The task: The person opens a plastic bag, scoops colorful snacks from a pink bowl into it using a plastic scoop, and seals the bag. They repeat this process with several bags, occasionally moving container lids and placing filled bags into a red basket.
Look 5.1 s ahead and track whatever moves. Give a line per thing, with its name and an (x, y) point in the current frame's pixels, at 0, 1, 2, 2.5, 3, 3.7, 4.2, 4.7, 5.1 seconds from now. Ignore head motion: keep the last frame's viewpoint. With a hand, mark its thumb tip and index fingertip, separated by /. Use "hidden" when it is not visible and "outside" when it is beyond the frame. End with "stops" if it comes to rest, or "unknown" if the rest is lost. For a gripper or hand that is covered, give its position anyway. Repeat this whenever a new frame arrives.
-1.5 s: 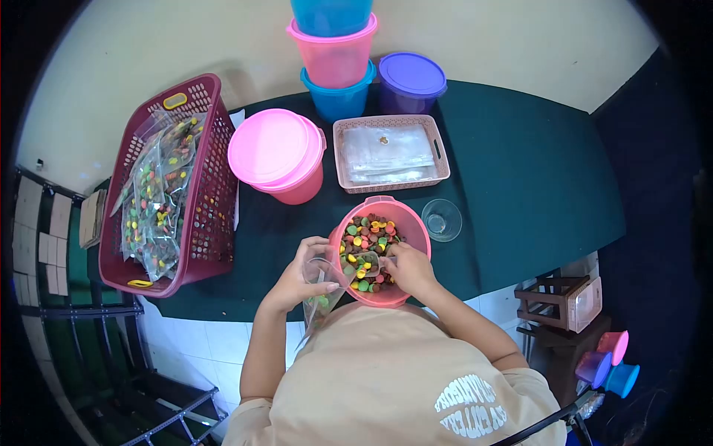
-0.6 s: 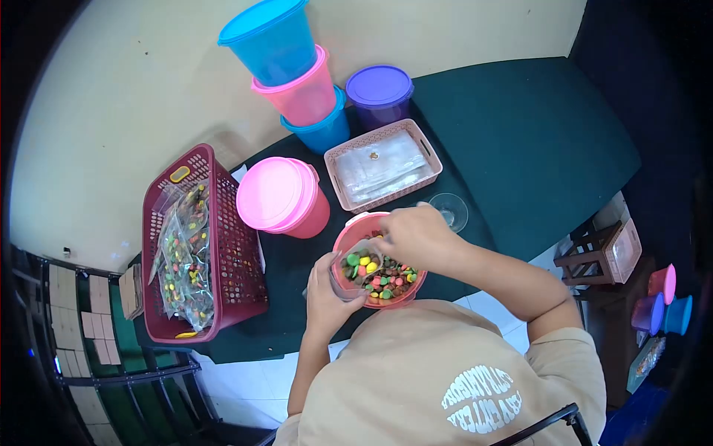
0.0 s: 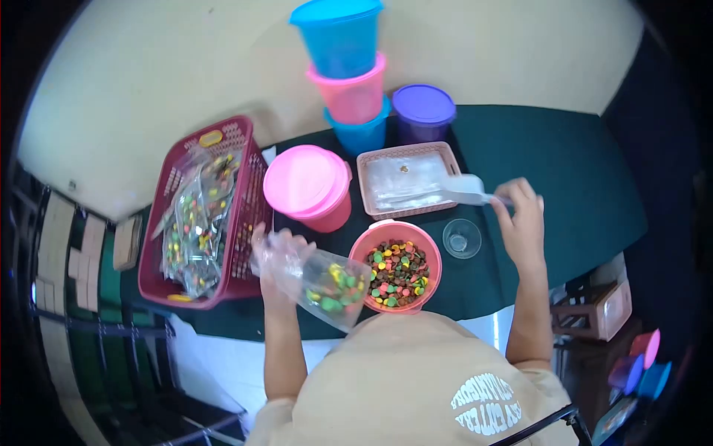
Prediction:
clear zip bag with snacks: (320, 282) (264, 301) (251, 313) (255, 301) (261, 302) (303, 305) (353, 300) (388, 307) (400, 306)
translucent plastic scoop: (470, 192) (470, 243) stops
round pink lid: (301, 178) (301, 178) (315, 190) (345, 264) (348, 264) stops
left hand: (268, 264)/(263, 223) (245, 306)/(243, 257) (254, 331)/(242, 278) (262, 326)/(251, 270) (269, 328)/(257, 271) (281, 321)/(278, 251) (322, 290)/(324, 287) (372, 302)/(368, 302) (389, 300)/(383, 299)
right hand: (493, 204)/(499, 199) (406, 277)/(412, 280) (327, 228)/(324, 220) (333, 314)/(330, 305) (332, 310)/(331, 303) (322, 310)/(324, 285) (381, 286)/(377, 275) (406, 295)/(403, 289) (411, 295)/(411, 292)

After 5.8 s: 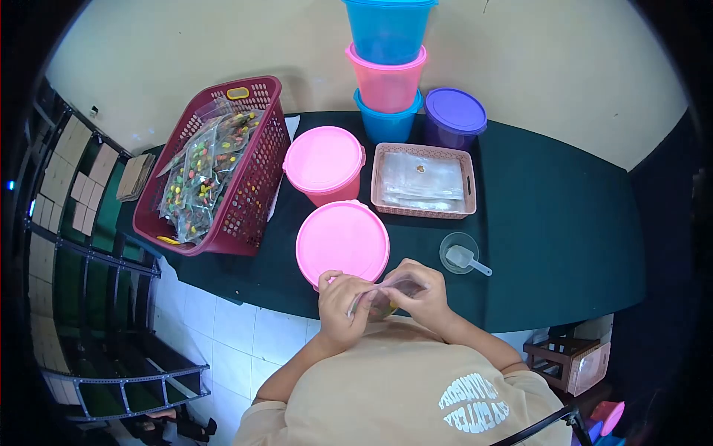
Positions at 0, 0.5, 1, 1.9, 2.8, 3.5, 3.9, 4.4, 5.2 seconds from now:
clear zip bag with snacks: (381, 299) (383, 297) (389, 261) (333, 298) (261, 164) (191, 197) (194, 203) stops
left hand: (372, 291)/(371, 291) (362, 294)/(355, 295) (380, 298)/(364, 273) (321, 292)/(324, 285) (159, 227)/(167, 206) (180, 219)/(181, 218) (138, 292)/(118, 286) (214, 297)/(192, 291) (328, 295)/(323, 273)
right hand: (383, 296)/(383, 282) (407, 275)/(410, 271) (424, 273)/(425, 270) (374, 297)/(373, 284) (251, 211)/(260, 203) (199, 219)/(206, 209) (275, 248)/(273, 240) (420, 217)/(421, 211) (434, 200)/(431, 177)

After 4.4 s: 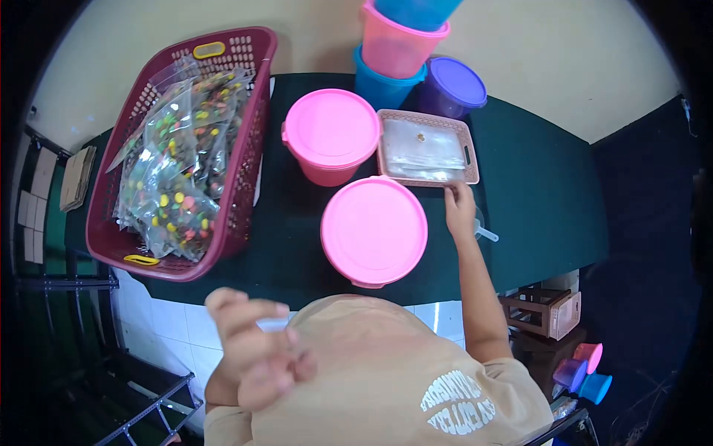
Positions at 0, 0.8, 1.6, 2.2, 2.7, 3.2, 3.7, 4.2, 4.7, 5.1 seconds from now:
clear zip bag: hidden hidden hidden (419, 167) (460, 174) (418, 225) (327, 229) (317, 271) (325, 272) (327, 276)
left hand: (318, 358)/(293, 370) (406, 293)/(421, 275) (400, 288)/(413, 264) (395, 293)/(409, 270) (419, 285)/(396, 252) (393, 247)/(386, 230) (291, 239)/(295, 228) (294, 260)/(296, 228) (317, 271)/(307, 273) (319, 295)/(308, 252)
right hand: (448, 192)/(447, 186) (439, 170)/(436, 148) (440, 169)/(436, 166) (444, 171)/(443, 169) (482, 149)/(479, 154) (466, 225)/(447, 222) (405, 269)/(395, 242) (347, 289)/(345, 284) (333, 274)/(348, 281) (356, 279)/(348, 262)

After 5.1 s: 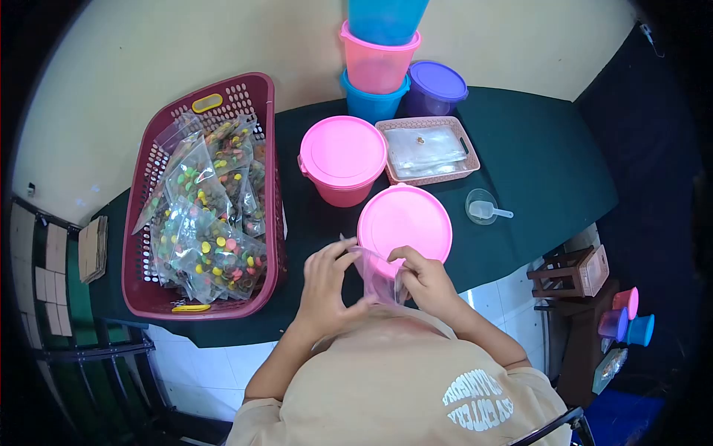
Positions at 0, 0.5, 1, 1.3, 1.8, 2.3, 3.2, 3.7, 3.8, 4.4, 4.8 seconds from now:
clear zip bag: (379, 278) (358, 283) (334, 274) (338, 279) (327, 278) (349, 268) (370, 277) (399, 276) (401, 271) (415, 247) (417, 251)
translucent plastic scoop: (487, 210) (487, 210) (487, 210) (487, 210) (487, 210) (487, 210) (486, 210) (486, 203) (486, 194) (461, 197) (465, 197)
round pink lid: (404, 230) (404, 231) (408, 226) (352, 173) (348, 156) stops
pink bowl of colorful snacks: (403, 234) (403, 234) (403, 234) (403, 234) (403, 234) (403, 234) (403, 234) (418, 235) (420, 234) (432, 225) (439, 231)
left hand: (376, 295)/(359, 259) (377, 304)/(350, 261) (353, 295)/(317, 253) (357, 301)/(321, 257) (347, 300)/(309, 256) (366, 291)/(336, 244) (363, 269)/(334, 236) (391, 268)/(360, 228) (401, 267)/(369, 225) (429, 261)/(411, 211) (430, 269)/(418, 219)
right hand: (403, 274)/(393, 262) (405, 277)/(403, 257) (418, 275)/(420, 269) (370, 212)/(371, 204) (467, 412)/(431, 418) (512, 389)/(471, 396) (507, 216)/(514, 209) (505, 210)/(513, 211) (504, 209)/(513, 211) (476, 210)/(486, 212) (483, 211)/(491, 213)

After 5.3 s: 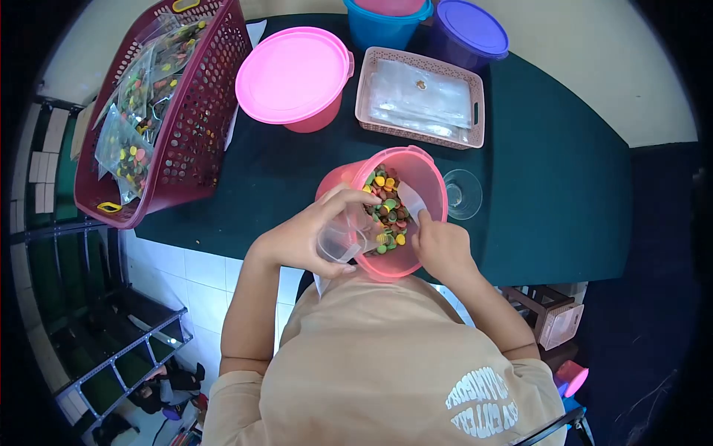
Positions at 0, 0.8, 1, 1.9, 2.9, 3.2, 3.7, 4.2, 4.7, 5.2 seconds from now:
clear zip bag: (343, 242) (330, 236) (332, 238) (293, 228) (320, 219) (332, 217) (324, 205) (289, 207) (326, 220) (349, 233)
translucent plastic scoop: (412, 204) (371, 180) (361, 191) (354, 200) (372, 213) (365, 210) (364, 206) (372, 199) (375, 203) (366, 216)
pink bowl of colorful snacks: (391, 212) (381, 194) (383, 196) (362, 197) (382, 206) (386, 210) (382, 194) (365, 196) stops
left hand: (341, 272)/(374, 202) (337, 266)/(355, 191) (338, 269)/(358, 192) (304, 245)/(305, 176) (333, 239)/(341, 166) (342, 243)/(356, 173) (334, 237)/(341, 160) (309, 242)/(296, 159) (346, 246)/(334, 166) (366, 253)/(372, 183)
right hand: (419, 231)/(425, 227) (378, 200)/(386, 194) (369, 209)/(376, 199) (385, 223)/(387, 212) (388, 216)/(393, 216) (378, 209)/(386, 206) (377, 205)/(381, 202) (401, 200)/(404, 196) (408, 197)/(412, 192) (377, 212)/(385, 203)

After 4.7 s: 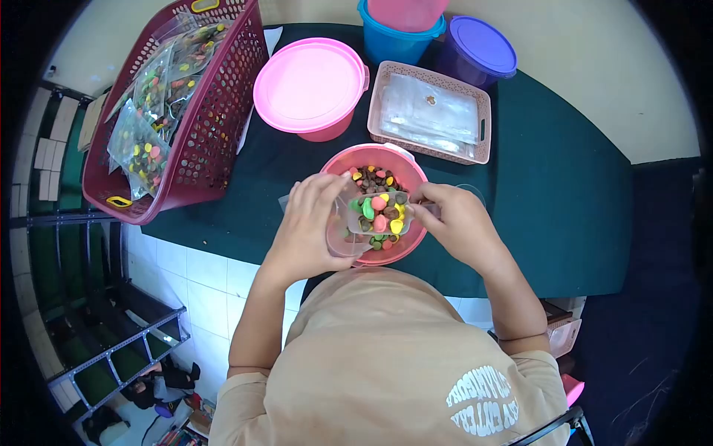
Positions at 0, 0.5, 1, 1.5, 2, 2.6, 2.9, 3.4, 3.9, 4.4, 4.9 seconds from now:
clear zip bag: (336, 226) (358, 240) (365, 237) (372, 239) (348, 240) (272, 245) (272, 215) (299, 211) (304, 202) (279, 205) (302, 208)
translucent plastic scoop: (382, 213) (374, 226) (380, 224) (389, 227) (365, 233) (290, 239) (395, 194) (395, 182) (366, 195) (367, 203) (377, 208)
pink bowl of colorful snacks: (373, 203) (373, 203) (373, 203) (373, 203) (373, 203) (373, 203) (373, 203) (379, 203) (382, 198) (359, 200) (359, 200)
left hand: (353, 252)/(347, 177) (373, 259)/(382, 194) (377, 256)/(379, 209) (376, 261)/(387, 208) (374, 267)/(323, 167) (266, 269)/(289, 149) (287, 220)/(294, 148) (310, 207)/(327, 149) (320, 201)/(335, 142) (291, 218)/(310, 154) (307, 240)/(319, 169)
right hand: (414, 209)/(418, 204) (385, 221)/(392, 213) (394, 218)/(395, 211) (406, 223)/(409, 206) (403, 220)/(388, 192) (352, 216)/(349, 196) (419, 201)/(428, 201) (412, 202)/(414, 196) (372, 201)/(379, 205) (387, 217)/(383, 225) (413, 212)/(409, 217)

